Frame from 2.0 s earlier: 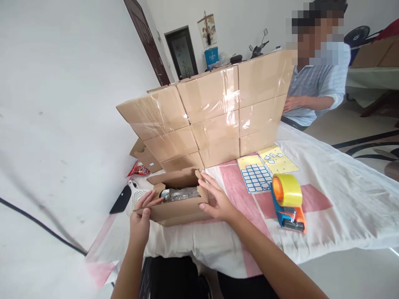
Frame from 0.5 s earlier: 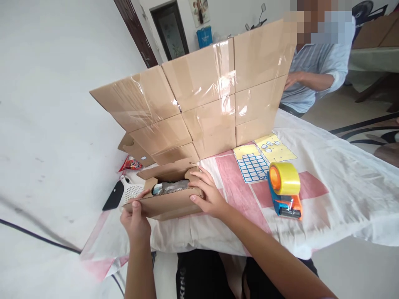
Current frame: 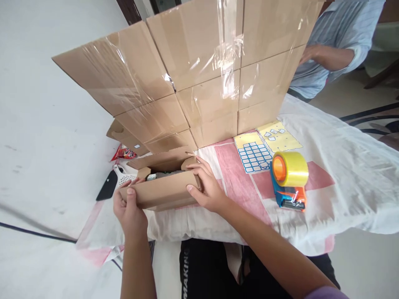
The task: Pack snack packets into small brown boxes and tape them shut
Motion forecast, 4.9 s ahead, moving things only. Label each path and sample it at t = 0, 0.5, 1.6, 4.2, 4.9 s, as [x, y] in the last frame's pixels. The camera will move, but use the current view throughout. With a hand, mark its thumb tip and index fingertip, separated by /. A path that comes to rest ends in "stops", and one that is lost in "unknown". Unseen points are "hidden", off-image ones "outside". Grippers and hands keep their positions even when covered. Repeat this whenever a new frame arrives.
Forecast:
small brown cardboard box: [165, 184] [166, 185] [169, 187] [179, 181] [181, 187]
tape dispenser with yellow roll: [289, 180] [289, 180] [289, 180] [275, 176] [267, 188]
left hand: [132, 188]/[131, 183] [139, 190]/[128, 179] [136, 189]/[124, 173] [187, 194]/[182, 170] [227, 224]/[233, 214]
right hand: [188, 187]/[188, 178] [187, 186]/[195, 151] [189, 188]/[188, 154] [274, 162]/[265, 166] unknown

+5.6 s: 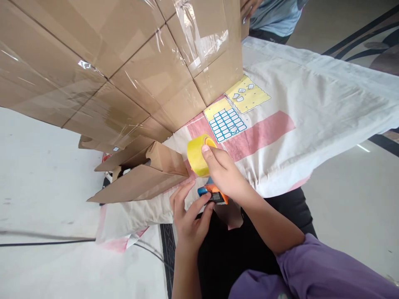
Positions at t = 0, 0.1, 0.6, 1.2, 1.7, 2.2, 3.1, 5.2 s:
left hand: [206, 200]/[209, 196] [206, 200]/[207, 195] [207, 203]/[207, 199] [204, 202]/[207, 202] [208, 204]/[208, 204] [210, 200]/[212, 199] [201, 187]/[205, 185] [242, 239]/[246, 225]

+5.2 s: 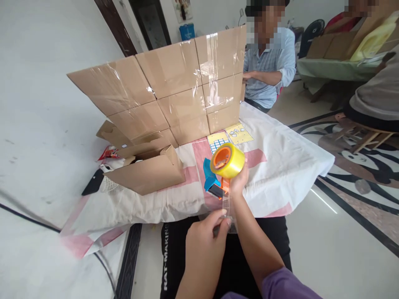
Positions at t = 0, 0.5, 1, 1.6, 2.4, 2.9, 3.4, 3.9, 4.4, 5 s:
tape dispenser with yellow roll: hidden [222, 174] [222, 180] [219, 181] [210, 191] [249, 165] [267, 147] stops
strip of clear tape: [227, 209] [221, 217] [219, 222] [216, 229] [212, 233] [139, 238] [159, 225] [169, 211] [159, 219] [138, 176]
left hand: [223, 218]/[227, 212] [218, 226]/[221, 222] [222, 233]/[224, 230] [217, 239]/[214, 226] [210, 231]/[214, 236] [137, 245]/[138, 244] [152, 223]/[154, 222] [156, 217]/[160, 216] [160, 223]/[161, 217] [132, 160]/[118, 142]

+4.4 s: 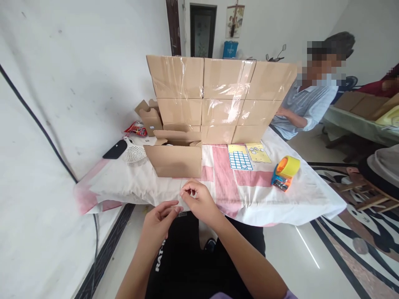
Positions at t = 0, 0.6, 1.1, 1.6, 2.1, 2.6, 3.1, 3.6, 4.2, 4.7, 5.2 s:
small brown cardboard box: [176, 156] [176, 156] [176, 158] [175, 158] [176, 159] [177, 158] [179, 151] [181, 150] [183, 151] [181, 154] [180, 151]
strip of clear tape: [181, 202] [188, 157] [175, 132] [174, 142] [175, 145] [180, 132] [186, 115] [192, 112] [183, 124] [174, 136] [176, 144]
left hand: [181, 206]/[177, 201] [168, 143]/[163, 123] [168, 150]/[170, 140] [174, 156]/[164, 135] [174, 157]/[171, 143] [173, 158]/[169, 144] [170, 159]/[166, 144] [170, 154]/[173, 146] [170, 148]/[170, 151] [167, 152]/[173, 148] [168, 150]/[169, 139]
right hand: [181, 192]/[182, 198] [194, 150]/[195, 156] [178, 127]/[181, 131] [176, 137]/[177, 140] [179, 141]/[180, 144] unknown

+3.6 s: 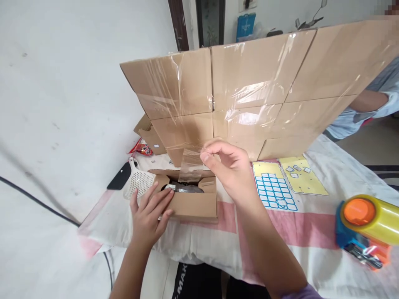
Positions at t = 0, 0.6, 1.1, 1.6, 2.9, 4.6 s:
small brown cardboard box: [186, 198] [189, 197] [185, 204] [183, 203] [181, 203] outside
strip of clear tape: [192, 164] [176, 189] [162, 214] [177, 189] [177, 192] hidden
left hand: [170, 206]/[173, 193] [171, 195]/[172, 197] [166, 201]/[175, 190] [167, 200]/[168, 181] [179, 218]/[186, 210] [199, 219]/[204, 213]
right hand: [201, 155]/[205, 163] [182, 177]/[184, 184] [169, 193]/[170, 201] [182, 182]/[183, 190] [185, 178]/[196, 177] outside

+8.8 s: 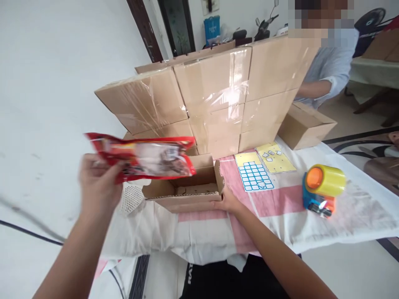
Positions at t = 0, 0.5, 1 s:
red snack packet: [143, 157] [189, 178] [187, 189]
left hand: [125, 164]/[103, 164] [178, 182]/[175, 169] [133, 194]/[140, 177]
right hand: [209, 205]/[212, 174] [208, 205]/[209, 178] [210, 213]/[215, 177]

